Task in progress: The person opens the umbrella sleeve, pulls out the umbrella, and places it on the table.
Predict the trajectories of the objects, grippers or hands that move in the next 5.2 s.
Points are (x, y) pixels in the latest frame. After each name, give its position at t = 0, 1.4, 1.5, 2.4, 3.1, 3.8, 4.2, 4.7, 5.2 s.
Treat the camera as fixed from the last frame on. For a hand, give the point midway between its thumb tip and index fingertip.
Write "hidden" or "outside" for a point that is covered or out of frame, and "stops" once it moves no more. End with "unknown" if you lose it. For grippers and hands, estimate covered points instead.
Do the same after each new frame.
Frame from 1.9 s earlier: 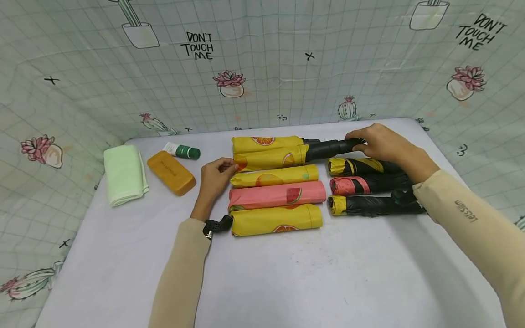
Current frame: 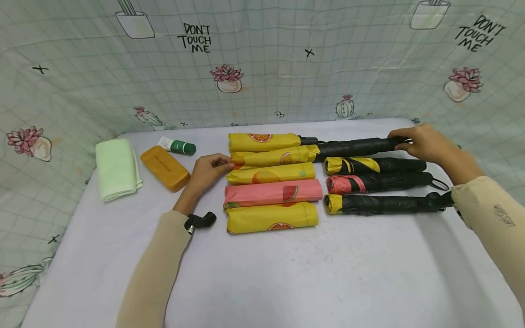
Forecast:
black folded umbrella with yellow tip: (308, 140) (308, 140) (308, 140) (308, 140) (307, 141) (306, 139) (309, 137) (316, 135) (320, 133)
left hand: (236, 164) (236, 165) (236, 165) (236, 138) (234, 144) stops
right hand: (391, 144) (403, 149) (402, 151) (336, 138) (309, 143) (309, 142) (314, 138) (330, 135) (338, 131)

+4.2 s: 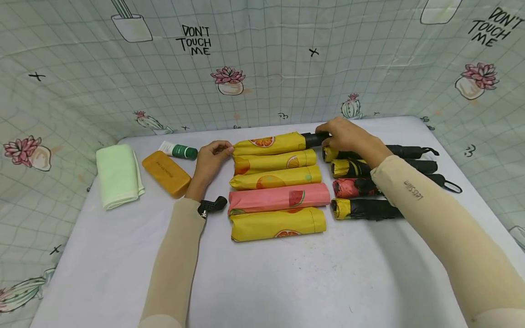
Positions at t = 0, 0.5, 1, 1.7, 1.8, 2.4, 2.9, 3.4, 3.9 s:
black folded umbrella with yellow tip: (313, 139) (321, 137) (325, 135) (336, 135) (338, 135) (352, 134) (363, 136) (369, 136) (371, 138)
right hand: (319, 140) (335, 136) (344, 132) (366, 129) (369, 128) (389, 129) (403, 131) (407, 134) (409, 139)

